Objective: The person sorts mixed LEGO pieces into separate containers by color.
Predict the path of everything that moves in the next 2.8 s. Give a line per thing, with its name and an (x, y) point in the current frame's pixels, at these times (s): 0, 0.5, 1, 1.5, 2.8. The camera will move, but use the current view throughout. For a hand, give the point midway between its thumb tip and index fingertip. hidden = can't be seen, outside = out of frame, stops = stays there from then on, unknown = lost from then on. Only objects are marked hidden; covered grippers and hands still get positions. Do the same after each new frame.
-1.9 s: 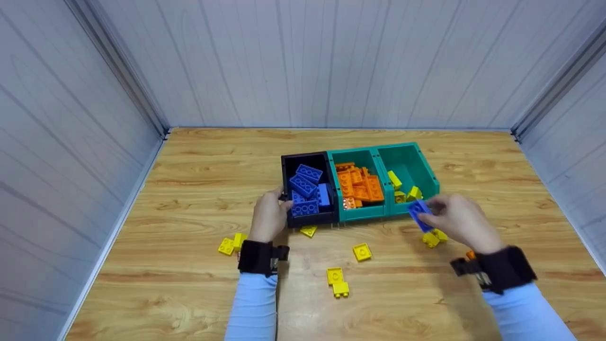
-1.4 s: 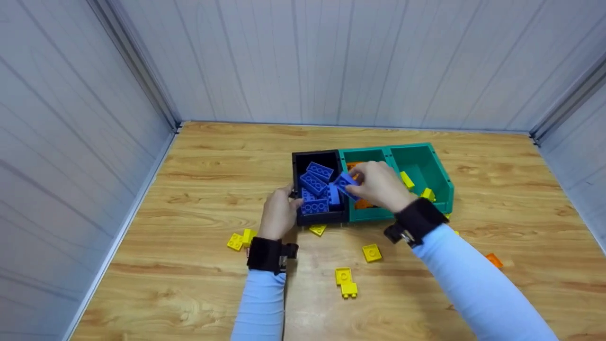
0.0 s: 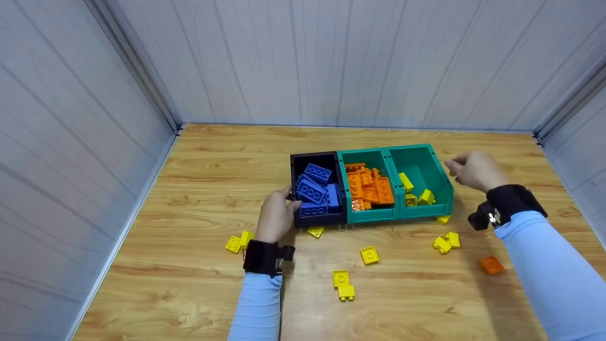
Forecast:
left hand: (293, 190) (292, 190) (263, 201) (250, 239) (419, 182)
right hand: (443, 160) (439, 174) stops

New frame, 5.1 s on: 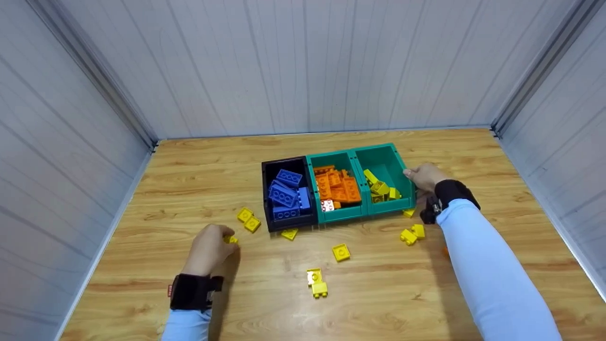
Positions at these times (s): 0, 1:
left hand: (232, 238) (396, 182)

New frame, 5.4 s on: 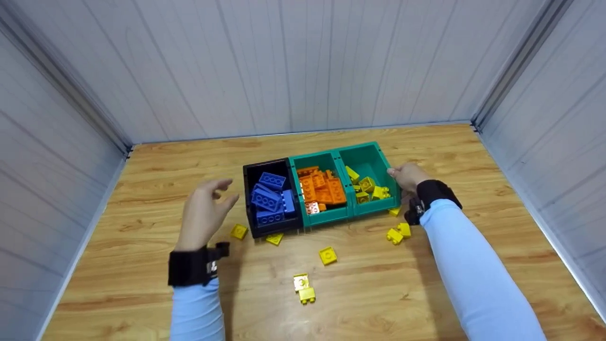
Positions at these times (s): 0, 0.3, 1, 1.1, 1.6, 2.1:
yellow square LEGO plate: (239, 231) (239, 231) (240, 230) (237, 229) (230, 218) (322, 184)
left hand: (234, 187) (229, 215) (240, 229) (237, 227) (232, 215) (321, 184)

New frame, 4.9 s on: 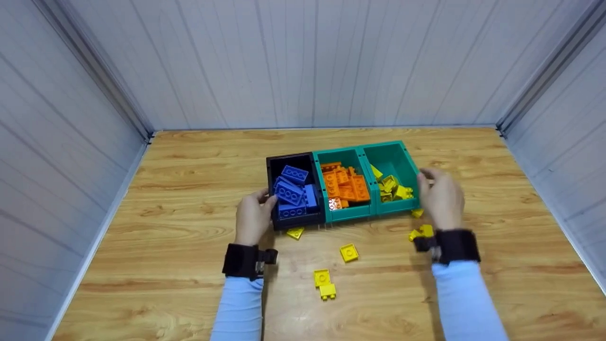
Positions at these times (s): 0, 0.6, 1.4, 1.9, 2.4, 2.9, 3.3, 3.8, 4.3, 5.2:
yellow square LEGO plate: (295, 232) (295, 232) (320, 243) (335, 249) (385, 198) (392, 171) hidden hidden hidden hidden
yellow square LEGO plate: (348, 253) (348, 253) (348, 253) (348, 253) (348, 253) (348, 253) (348, 253) (348, 253) (358, 252) (406, 191)
right hand: (412, 170) (289, 243) (317, 257) (334, 248) (379, 198) (389, 174) (390, 175) (376, 217) (349, 256) (396, 191)

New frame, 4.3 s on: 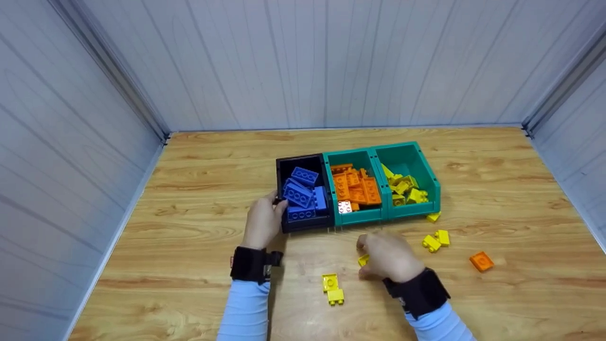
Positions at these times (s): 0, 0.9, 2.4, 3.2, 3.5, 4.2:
yellow square LEGO plate: (365, 260) (417, 196) hidden hidden hidden hidden
yellow square LEGO plate: (330, 282) (330, 282) (330, 282) (326, 282) (324, 282) (395, 201)
right hand: (358, 261) (409, 194) (347, 237) (316, 287) (319, 282) (383, 201)

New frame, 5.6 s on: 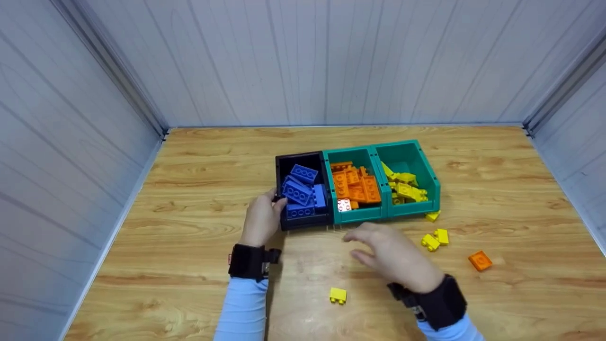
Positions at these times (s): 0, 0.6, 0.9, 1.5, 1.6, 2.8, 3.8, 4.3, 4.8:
small yellow LEGO brick: (338, 296) (332, 297) (351, 271) (386, 222) (401, 205) hidden hidden hidden hidden
right hand: (345, 247) (327, 298) (333, 283) (375, 224) (390, 206) (392, 162) (439, 212) (429, 211) (435, 214)

